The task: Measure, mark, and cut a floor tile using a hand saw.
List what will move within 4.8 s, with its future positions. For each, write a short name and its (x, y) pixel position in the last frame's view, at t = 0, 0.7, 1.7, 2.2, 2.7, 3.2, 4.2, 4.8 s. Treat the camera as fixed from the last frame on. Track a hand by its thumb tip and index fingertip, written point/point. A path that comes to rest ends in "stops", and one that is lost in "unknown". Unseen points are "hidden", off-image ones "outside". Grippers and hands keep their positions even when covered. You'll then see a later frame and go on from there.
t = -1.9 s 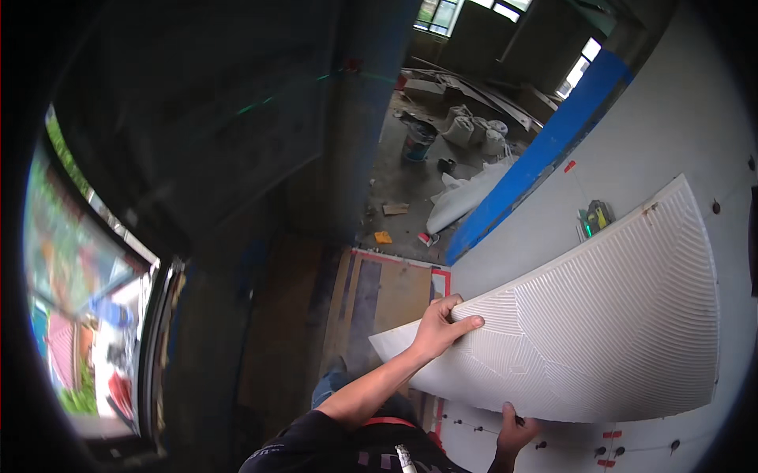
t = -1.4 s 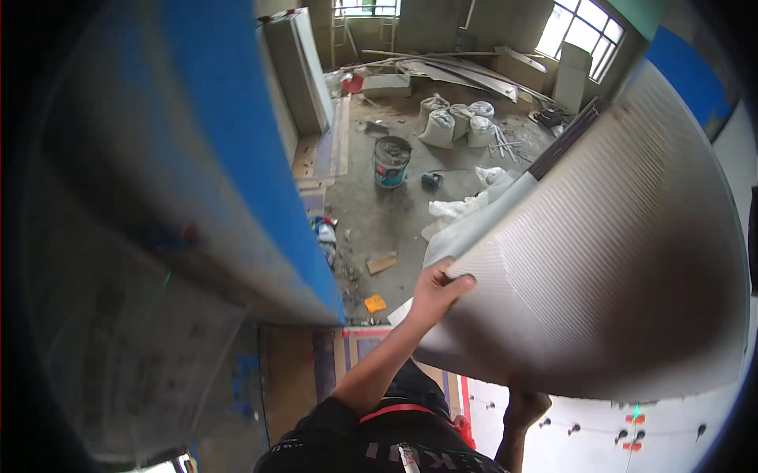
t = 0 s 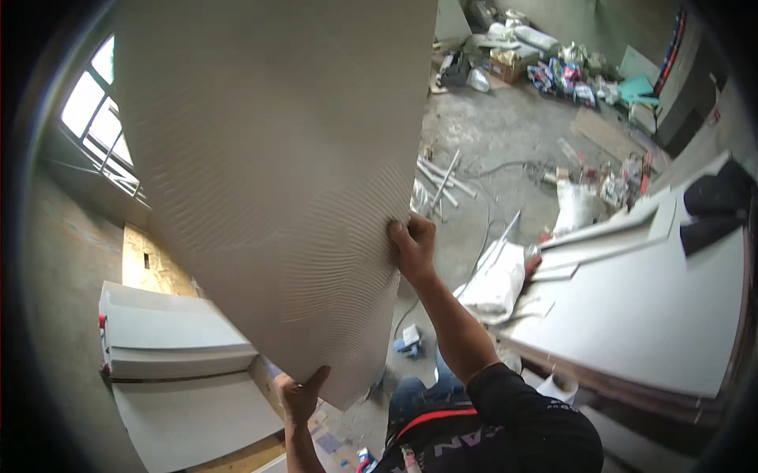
large light grey tile: (284, 177) (411, 187) (377, 201) (391, 229) (400, 218) stops
long steel ruler: (491, 252) (491, 252) (491, 252) (495, 253) (498, 253) (502, 254) (452, 144) (428, 154)
left hand: (326, 371)/(316, 364) (357, 224)/(354, 230) (364, 187)/(363, 189) (389, 208)/(385, 201) (382, 221)/(385, 228) (389, 265)/(383, 260) (436, 155)/(434, 157) (440, 153)/(429, 144)
right hand: (385, 229)/(381, 226) (343, 199)/(364, 206) (367, 176)/(371, 177) (400, 202)/(404, 202) (436, 219)/(440, 228) (482, 279)/(493, 284) (465, 160)/(464, 164) (458, 166)/(460, 172)

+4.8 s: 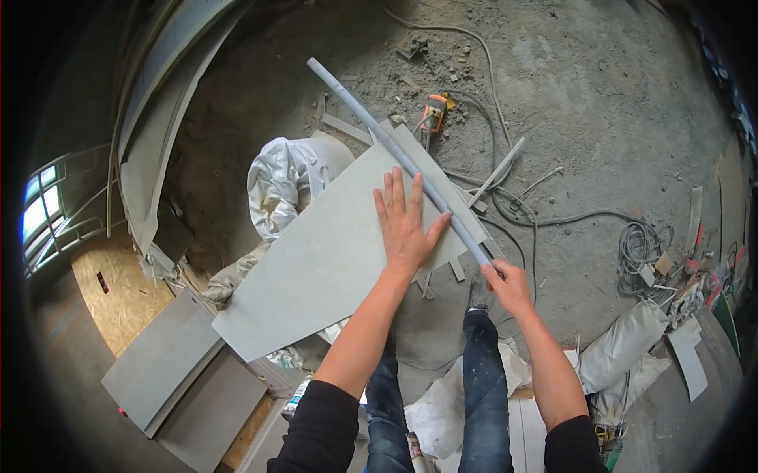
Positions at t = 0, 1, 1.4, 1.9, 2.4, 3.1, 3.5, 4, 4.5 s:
long steel ruler: (415, 175) (447, 213) (453, 212) (447, 206) (420, 200) hidden hidden hidden hidden
short pencil: hidden hidden hidden hidden (518, 247) (523, 258) (500, 248) stops
left hand: (448, 215)/(416, 172) (453, 209)/(426, 167) (461, 217)/(428, 166) stops
right hand: (485, 266)/(484, 274) (483, 257)/(483, 249) (487, 253)/(486, 246) (501, 249)/(498, 240) (530, 247)/(519, 236) (531, 254)/(518, 246) (505, 256)/(504, 248) (499, 254)/(499, 247) (497, 252)/(498, 247)

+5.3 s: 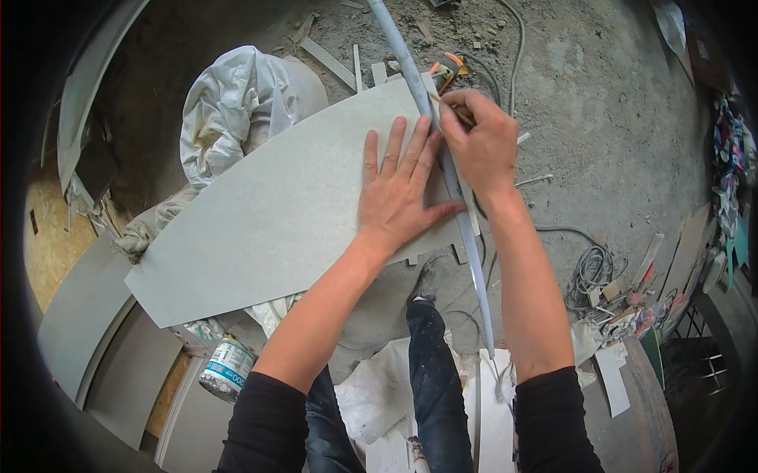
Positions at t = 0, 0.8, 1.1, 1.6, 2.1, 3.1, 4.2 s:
long steel ruler: (447, 166) (451, 173) (452, 184) (405, 178) (164, 327) (169, 396) (251, 448)
short pencil: (445, 104) (446, 113) (491, 271) hidden hidden hidden hidden
left hand: (460, 209)/(435, 131) (459, 207)/(434, 130) (459, 207)/(435, 131) (437, 248)/(396, 198) (189, 359)/(194, 328) (204, 449)/(211, 442) (234, 453)/(242, 447)
right hand: (446, 111)/(448, 104) (447, 123)/(452, 118) (492, 273)/(494, 267) (442, 331)/(447, 324) (438, 422)/(453, 408) outside outside

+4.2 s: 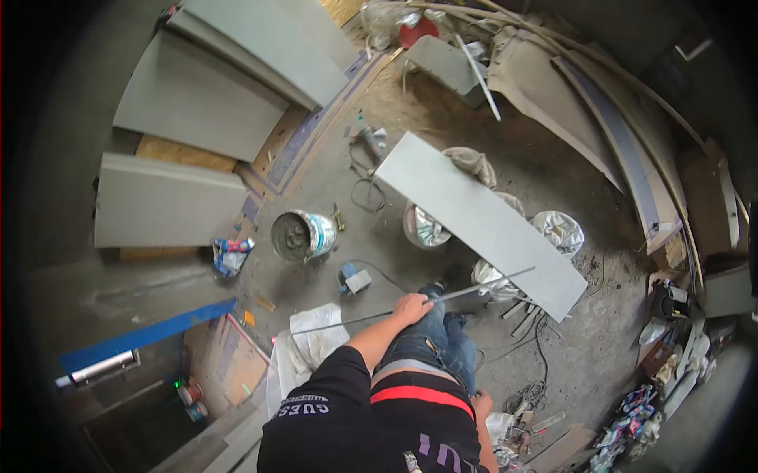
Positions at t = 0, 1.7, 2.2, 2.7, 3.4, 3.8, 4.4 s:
long steel ruler: (409, 310) (452, 193) (444, 205) (474, 242) (514, 230) stops
blue and silver electric tile saw: (353, 279) (353, 279) (358, 275) (440, 360) (567, 421) (588, 358) (595, 324)
cigarette: (412, 462) (412, 462) (412, 462) (412, 462) (425, 396) (462, 370) (495, 225)
left hand: (434, 303)/(426, 304) (444, 208)/(445, 201) (406, 220)/(406, 213) (442, 244)/(448, 235) (591, 376)/(586, 378) (596, 361)/(597, 349) (527, 261)/(533, 243)
right hand: (472, 394)/(478, 388) (327, 271)/(327, 272) (349, 279)/(348, 281) (433, 385)/(434, 375) (572, 440)/(569, 428) (602, 373)/(594, 369) (609, 333)/(599, 330)

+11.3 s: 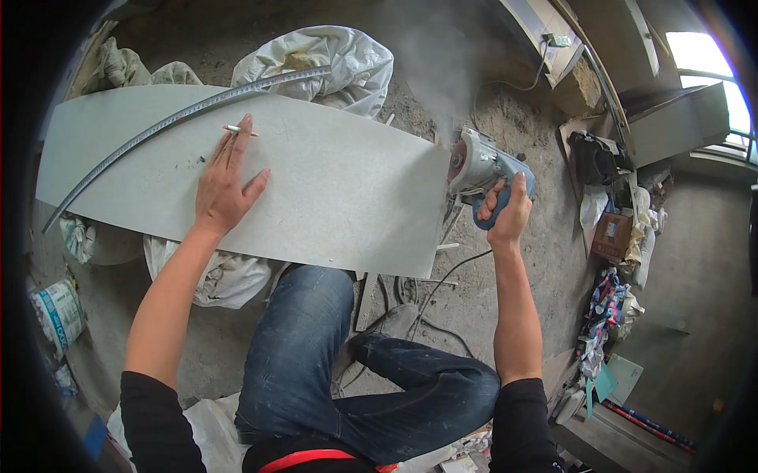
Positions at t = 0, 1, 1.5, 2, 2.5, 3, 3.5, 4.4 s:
blue and silver electric tile saw: (488, 173) (486, 182) (486, 187) (484, 189) (484, 194) (483, 199) (481, 204) (479, 214)
right hand: (525, 174)/(499, 189) (523, 186)/(497, 199) (522, 191)/(495, 203) (521, 193)/(494, 206) (520, 199)/(493, 211) (519, 203)/(493, 218) (517, 208)/(492, 223) (516, 220)/(489, 231)

